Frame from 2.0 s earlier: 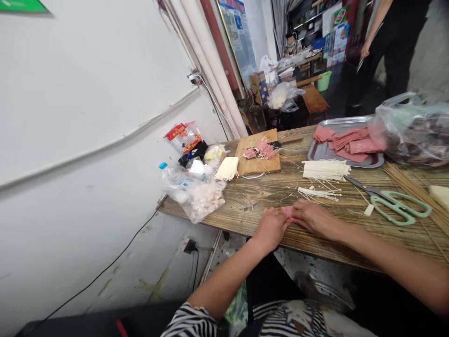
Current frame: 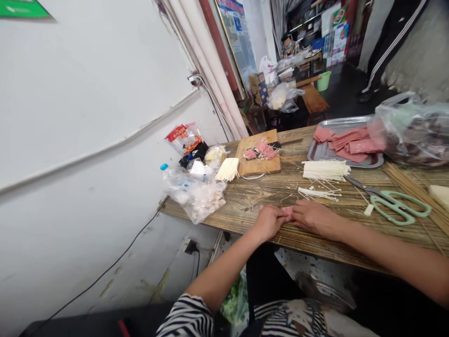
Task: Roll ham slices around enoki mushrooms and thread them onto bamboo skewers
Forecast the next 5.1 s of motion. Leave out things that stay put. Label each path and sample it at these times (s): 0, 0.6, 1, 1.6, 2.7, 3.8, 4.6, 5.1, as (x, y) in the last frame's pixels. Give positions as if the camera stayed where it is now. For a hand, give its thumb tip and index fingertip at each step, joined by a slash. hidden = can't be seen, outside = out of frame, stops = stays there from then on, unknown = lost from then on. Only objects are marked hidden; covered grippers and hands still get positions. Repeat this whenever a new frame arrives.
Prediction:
ham and enoki roll: (288, 213) (286, 213) (287, 212) (286, 212) (287, 211) (287, 208) (288, 206) (287, 204)
left hand: (292, 217)/(292, 222) (290, 216)/(292, 214) (290, 218)/(290, 219) (287, 216)/(289, 216) (291, 213)/(289, 219) (291, 210)/(292, 212) (290, 210)/(293, 211) (290, 210)/(292, 207)
right hand: (291, 220)/(293, 222) (289, 217)/(292, 221) (286, 216)/(292, 220) (291, 219)/(289, 218) (289, 216)/(290, 216) (290, 213)/(292, 214) (288, 208)/(291, 210) (287, 206)/(294, 211)

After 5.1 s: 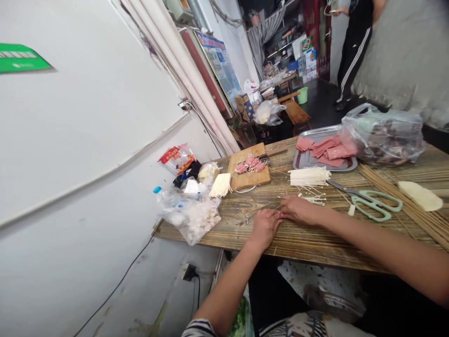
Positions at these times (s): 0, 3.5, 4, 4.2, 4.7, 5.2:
bamboo skewer: hidden hidden (338, 255) (339, 250) (342, 236) hidden

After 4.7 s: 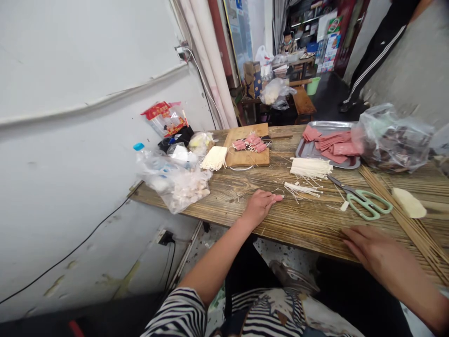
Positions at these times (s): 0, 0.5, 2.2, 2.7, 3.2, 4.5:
bamboo skewer: (330, 227) hidden (411, 230) (443, 294) hidden hidden
right hand: (346, 241)/(346, 241) (354, 239)/(341, 241) (397, 253)/(390, 234) outside unknown

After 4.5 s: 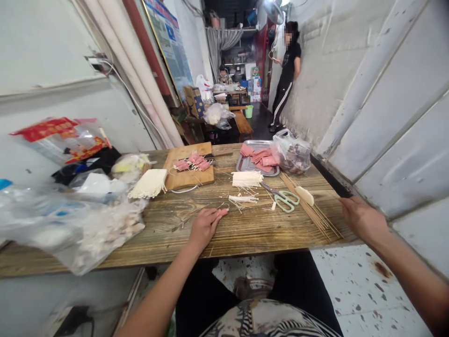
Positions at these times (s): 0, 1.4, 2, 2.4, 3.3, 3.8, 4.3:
right hand: (342, 204)/(338, 200) (265, 264)/(252, 247) (265, 262)/(253, 246) (264, 261)/(251, 246) (262, 259)/(250, 244) (260, 255)/(248, 244) (256, 247)/(242, 236)

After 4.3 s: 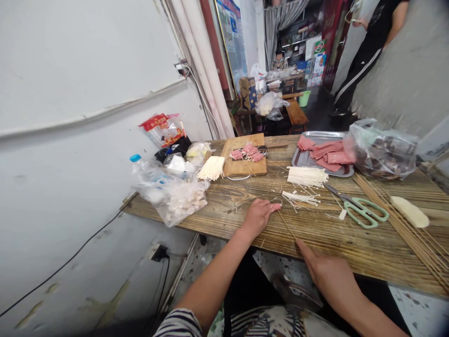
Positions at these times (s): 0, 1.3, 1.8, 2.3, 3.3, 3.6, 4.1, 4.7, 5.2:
ham and enoki roll: (275, 207) (321, 215) stops
bamboo skewer: (290, 230) (349, 234) (354, 239) (354, 239) hidden hidden hidden hidden hidden
pink ham slice: hidden hidden hidden (341, 158) (270, 220) stops
small bunch of enoki mushrooms: (300, 198) (300, 198) (300, 198) (300, 198) (289, 196) (286, 195) (289, 183) (310, 176) (307, 183)
left hand: (277, 209)/(281, 207) (327, 216)/(323, 219) (303, 221)/(303, 210) (284, 214)/(289, 206) (249, 216)/(253, 210) (249, 216)/(254, 210) (276, 192)/(277, 184) (304, 180)/(303, 188) (307, 187)/(301, 195)
right hand: (314, 256)/(297, 239) (356, 241)/(349, 241) (345, 173)/(344, 176) (333, 162)/(337, 167) (277, 202)/(281, 205) (286, 192)/(287, 193) (286, 173)/(290, 173) (313, 176)/(306, 171) (312, 185)/(313, 188)

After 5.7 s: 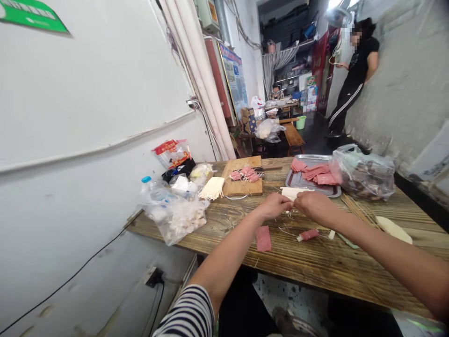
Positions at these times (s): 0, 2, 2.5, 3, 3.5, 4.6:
small bunch of enoki mushrooms: (293, 205) hidden (259, 221) (258, 229) (261, 231) (262, 237)
left hand: (294, 205)/(293, 211) (250, 216)/(250, 209) (263, 227)/(268, 218) (261, 232)/(261, 227) (262, 235)/(265, 233) (260, 241)/(265, 241)

